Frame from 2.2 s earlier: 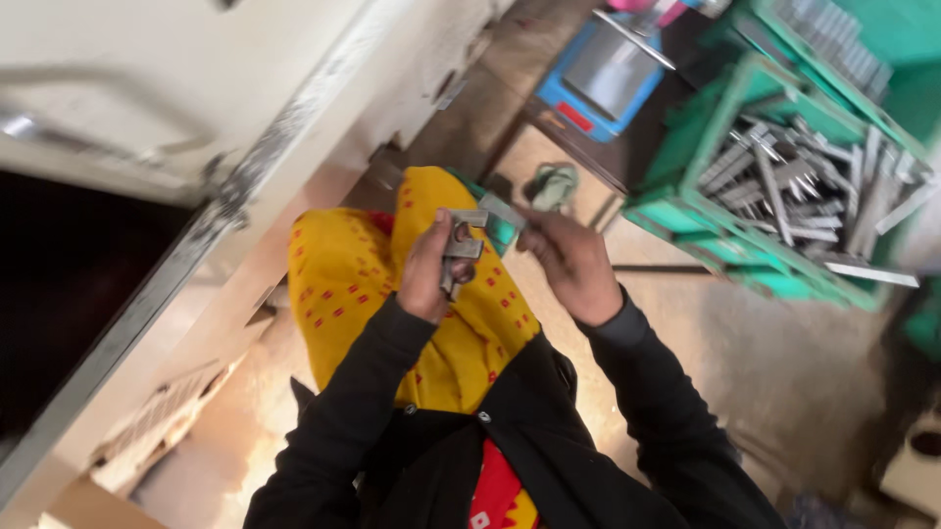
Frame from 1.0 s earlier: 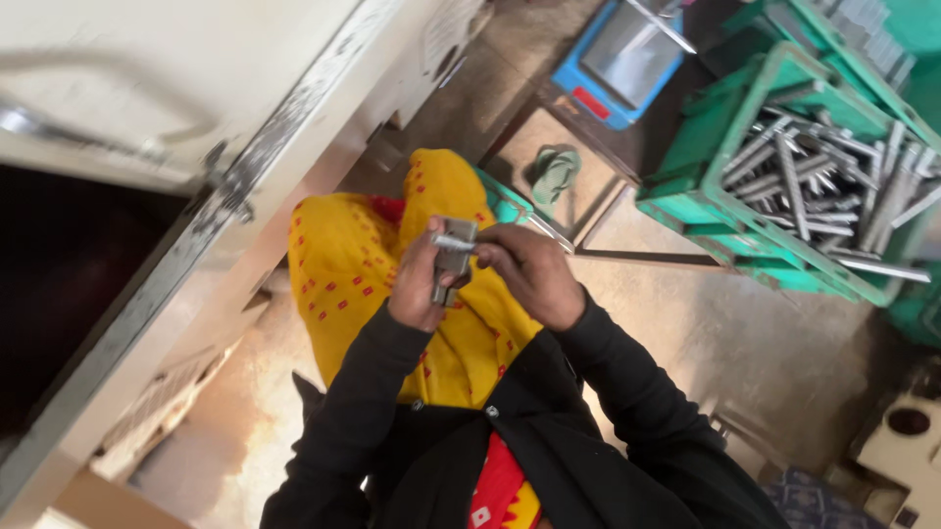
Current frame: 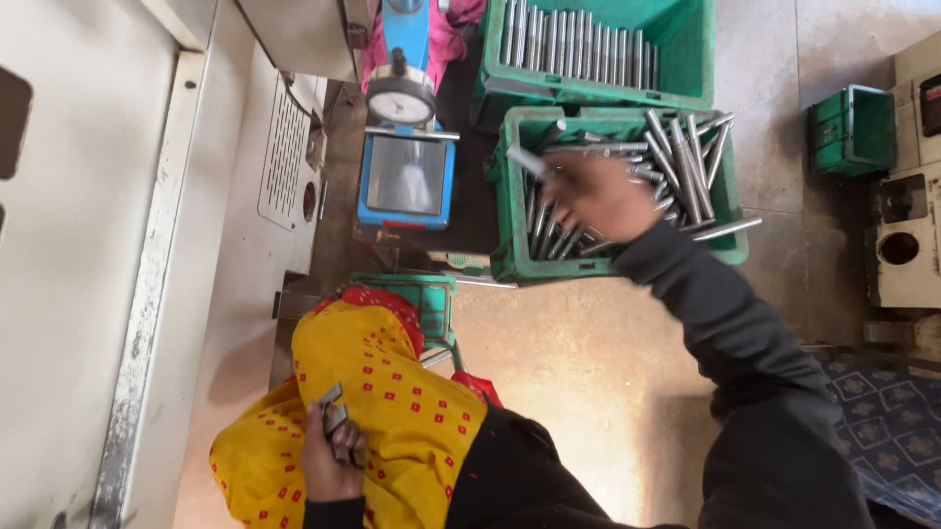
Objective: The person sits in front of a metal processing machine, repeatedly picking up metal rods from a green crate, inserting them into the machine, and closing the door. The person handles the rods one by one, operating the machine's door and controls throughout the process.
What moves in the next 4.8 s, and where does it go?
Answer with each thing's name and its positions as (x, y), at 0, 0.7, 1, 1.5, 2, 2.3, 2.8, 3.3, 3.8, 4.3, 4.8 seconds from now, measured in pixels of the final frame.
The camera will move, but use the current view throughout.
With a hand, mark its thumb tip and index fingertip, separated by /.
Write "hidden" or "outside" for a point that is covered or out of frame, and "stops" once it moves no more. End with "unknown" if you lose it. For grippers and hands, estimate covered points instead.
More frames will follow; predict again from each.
metal snap gauge: (335, 419) (338, 426) (343, 429) (327, 459) (425, 363) (584, 194) (574, 192) stops
steel rod: hidden hidden hidden hidden (661, 159) (706, 165) (704, 162) (441, 349) (319, 390) (429, 357) (325, 377)
steel rod: hidden hidden hidden hidden hidden (693, 162) (690, 161) (397, 368) (322, 391) (416, 370) (318, 385)
left hand: (309, 403)/(328, 413) (307, 414)/(331, 423) (312, 416)/(335, 426) (294, 453)/(319, 460) (408, 354)/(428, 346) (608, 205)/(581, 206) (572, 207)/(586, 188) (385, 335)/(416, 331) (285, 376)/(296, 354) (394, 307)/(419, 311) (337, 392)/(336, 362)
right hand: (564, 171)/(552, 154) (624, 44)/(613, 37) (589, 208)/(605, 191) (589, 202)/(571, 189) (646, 168)/(653, 169) (693, 167)/(677, 169) (691, 171)/(677, 165) (464, 333)/(445, 317) (364, 439)/(344, 387) (398, 407)/(406, 375) (370, 408)/(354, 386)

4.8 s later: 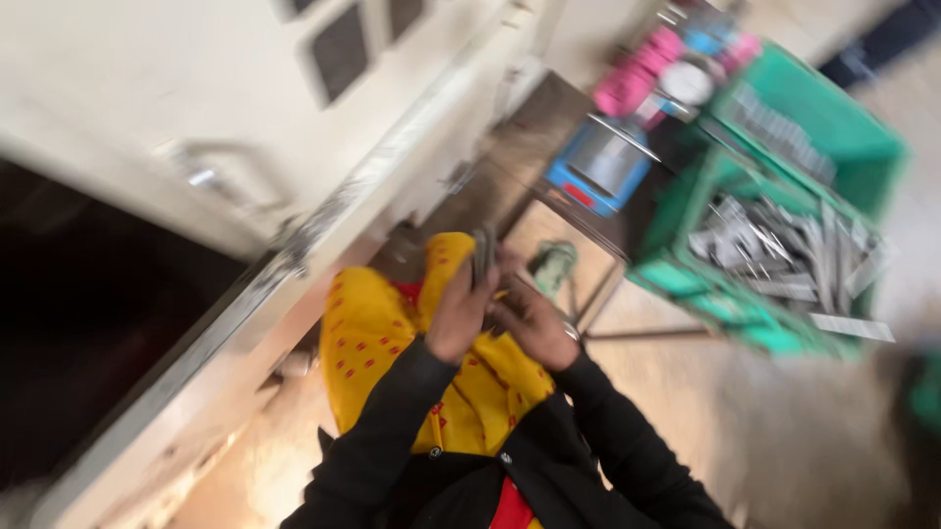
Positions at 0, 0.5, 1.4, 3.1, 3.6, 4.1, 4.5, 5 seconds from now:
steel rod: (487, 257) (355, 178) hidden outside hidden hidden hidden hidden
steel rod: (478, 260) outside hidden (73, 428) (73, 434) (82, 426) (90, 421) outside
cream sliding door with windows and handle: (279, 96) (279, 96) outside hidden hidden hidden hidden hidden
left hand: (490, 271)/(498, 253) outside unknown
right hand: (490, 308)/(484, 287) (331, 176)/(321, 176) outside outside unknown

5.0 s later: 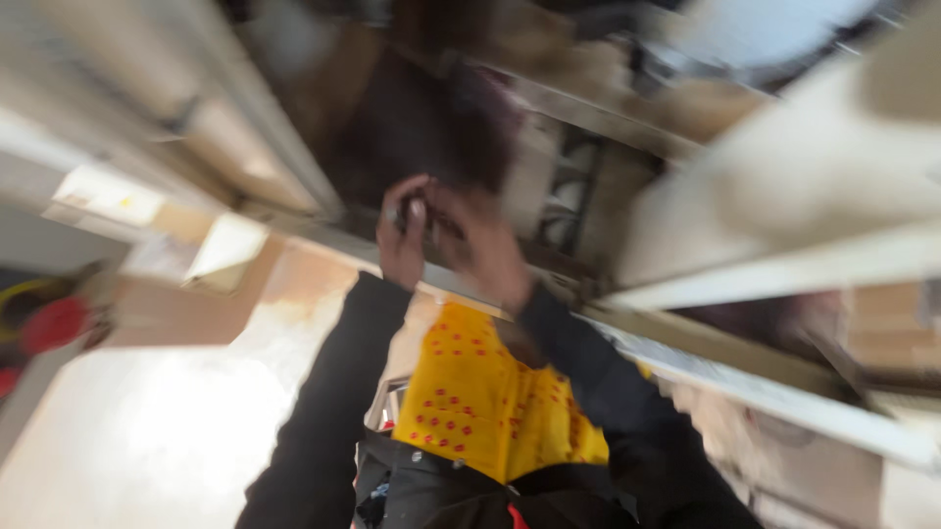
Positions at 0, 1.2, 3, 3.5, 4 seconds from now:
steel rod: (407, 215) (837, 359) hidden hidden hidden
shiny machined steel rod: hidden outside (696, 368) (692, 368) (701, 363)
left hand: (429, 205)/(432, 185) outside (697, 370)/(704, 353) stops
right hand: (452, 237)/(439, 198) (809, 361)/(871, 348) unknown

